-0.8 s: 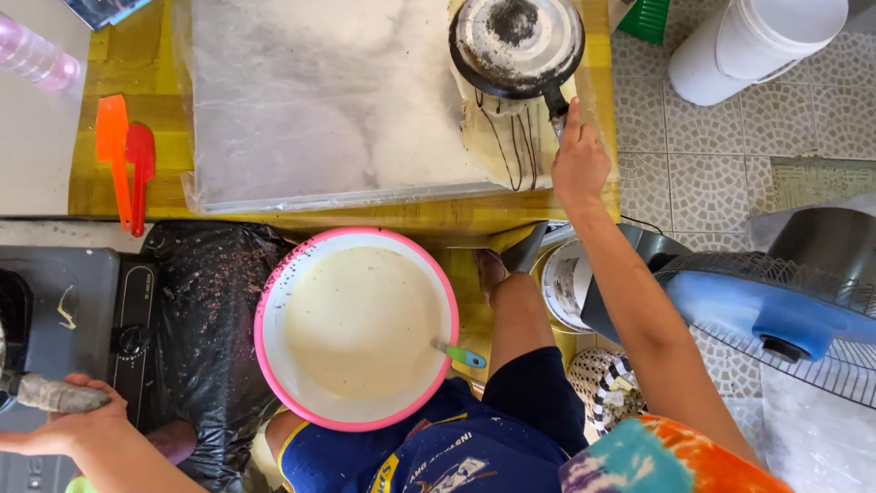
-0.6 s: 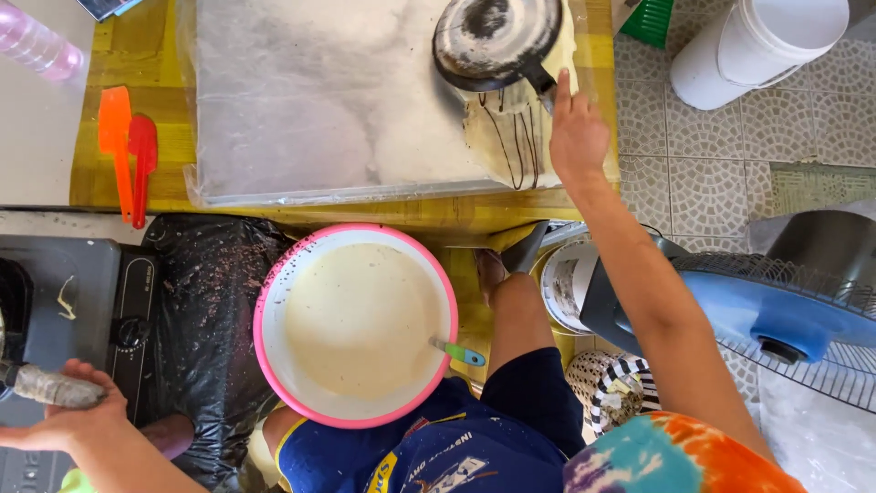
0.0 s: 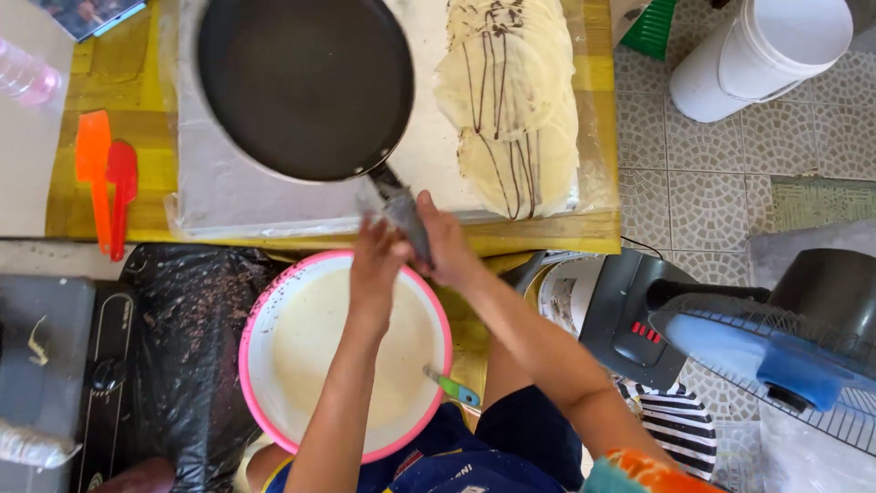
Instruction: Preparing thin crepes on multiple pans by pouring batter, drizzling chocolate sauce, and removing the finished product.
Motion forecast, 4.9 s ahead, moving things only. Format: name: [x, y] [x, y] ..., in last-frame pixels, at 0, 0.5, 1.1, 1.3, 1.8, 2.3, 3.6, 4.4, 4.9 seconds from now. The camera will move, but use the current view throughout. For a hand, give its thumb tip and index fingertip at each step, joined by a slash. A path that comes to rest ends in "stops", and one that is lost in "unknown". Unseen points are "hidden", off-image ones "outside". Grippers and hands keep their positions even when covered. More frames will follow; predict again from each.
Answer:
black frying pan with gray wrapped handle: [305, 79] outside outside outside outside outside [355, 390] [278, 410] outside
thin crepe with chocolate stripes: [498, 85] [497, 83] [499, 82] [512, 77] [515, 92] stops
chocolate sauce squeeze bottle with green cap: [137, 479] [137, 479] [137, 479] [137, 479] [137, 479] [137, 479] [386, 359] [287, 384] [158, 437]
left hand: [395, 250]/[379, 233] [454, 88]/[431, 79] [477, 61]/[468, 28] [489, 50]/[480, 25] [485, 54]/[458, 24] [235, 410]/[247, 398] [382, 486]/outside outside outside
right hand: [423, 189]/[406, 233] [522, 45]/[529, 38] [520, 61]/[520, 46] [553, 63]/[547, 40] [589, 63]/[589, 42] [460, 236]/[457, 220] [416, 414]/[384, 358] [289, 476]/[276, 404] outside/[104, 470]

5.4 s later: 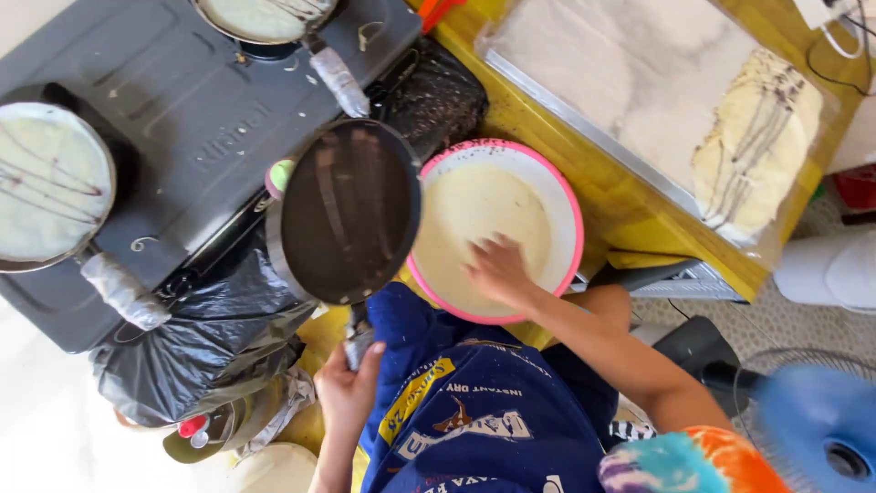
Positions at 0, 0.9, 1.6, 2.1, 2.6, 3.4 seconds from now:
black frying pan with gray wrapped handle: [349, 210] [476, 207] [462, 195] [521, 187] [535, 221] [508, 215]
metal ladle with green handle: hidden [576, 251] [564, 185] [559, 229] [593, 213] [570, 272]
left hand: [378, 347]/[368, 362] [441, 278]/[418, 299] [440, 279]/[448, 303] [488, 266]/[485, 291] [487, 299]/[472, 318] [451, 296]/[420, 299]
right hand: [477, 267]/[478, 259] [634, 291]/[628, 271] [619, 245]/[617, 218] [619, 284]/[615, 261] [620, 276]/[632, 250] [605, 305]/[604, 291]

